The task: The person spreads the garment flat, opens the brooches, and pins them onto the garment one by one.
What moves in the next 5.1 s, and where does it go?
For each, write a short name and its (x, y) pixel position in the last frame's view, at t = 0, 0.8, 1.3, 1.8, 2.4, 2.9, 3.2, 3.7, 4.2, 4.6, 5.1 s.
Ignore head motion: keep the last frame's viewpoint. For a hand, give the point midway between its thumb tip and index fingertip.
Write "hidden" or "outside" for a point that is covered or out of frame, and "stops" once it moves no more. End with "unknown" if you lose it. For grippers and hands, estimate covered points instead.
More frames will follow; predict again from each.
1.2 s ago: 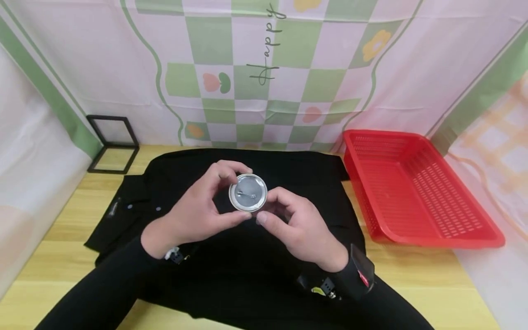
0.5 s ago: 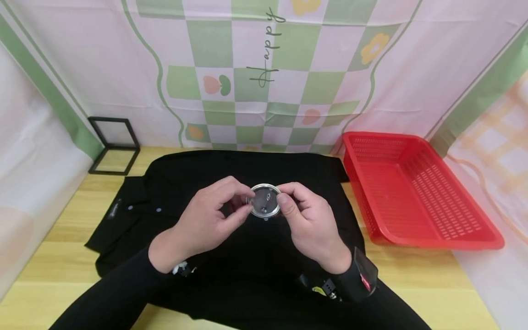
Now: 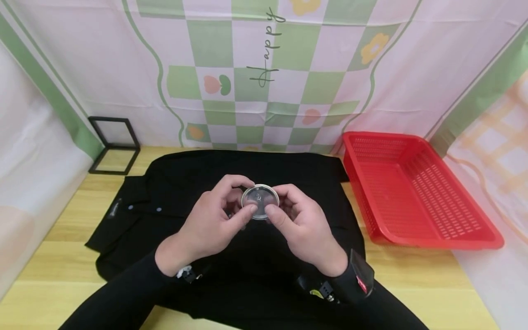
round pin badge brooch: (260, 202) (263, 204) (264, 204) (262, 202) (263, 202) (262, 200) (261, 200) (259, 213) (253, 204) (258, 209) (257, 212)
left hand: (267, 200) (269, 201) (270, 201) (268, 199) (269, 199) (267, 194) (259, 195) (267, 206) (262, 208) (261, 215) (255, 226)
right hand: (277, 204) (277, 207) (277, 206) (278, 202) (279, 204) (281, 204) (284, 203) (278, 201) (275, 203) (276, 204) (266, 206)

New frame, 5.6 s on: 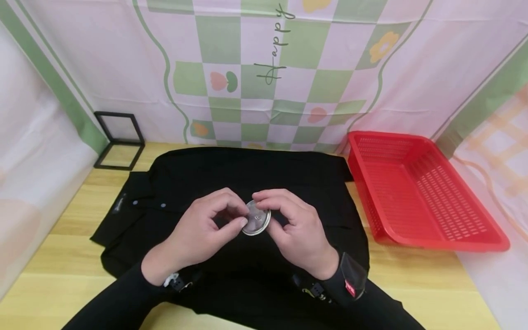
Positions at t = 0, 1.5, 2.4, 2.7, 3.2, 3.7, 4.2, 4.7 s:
round pin badge brooch: (256, 218) (227, 234) (217, 243) (196, 246) (182, 242) (172, 235) (174, 231) (176, 226)
left hand: (259, 220) (173, 237) (184, 225) stops
right hand: (269, 211) (245, 229) (233, 237) (213, 239) (200, 236) (191, 232) (193, 228) (196, 227)

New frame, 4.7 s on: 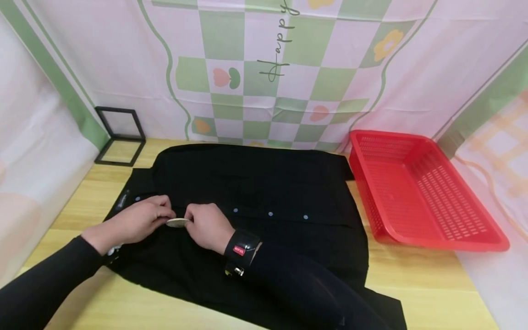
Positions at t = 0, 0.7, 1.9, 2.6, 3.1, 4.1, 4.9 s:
round pin badge brooch: (177, 223) (174, 232) (176, 236) (175, 235) (177, 231) (181, 228) (181, 228)
left hand: (183, 219) (182, 231) (184, 239) (183, 238) (186, 232) (188, 232) (173, 255)
right hand: (197, 224) (196, 233) (197, 238) (196, 238) (197, 235) (221, 246) (304, 276)

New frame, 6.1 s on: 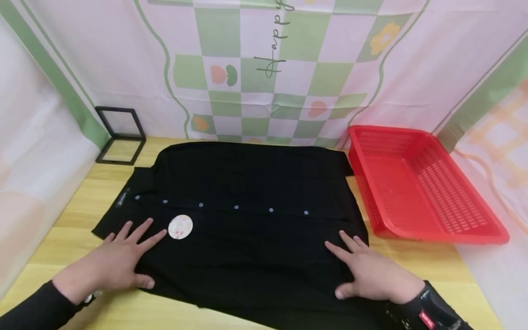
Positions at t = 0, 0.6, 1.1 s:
left hand: (174, 254) (181, 218) (178, 218)
right hand: (338, 263) (320, 214) (329, 226)

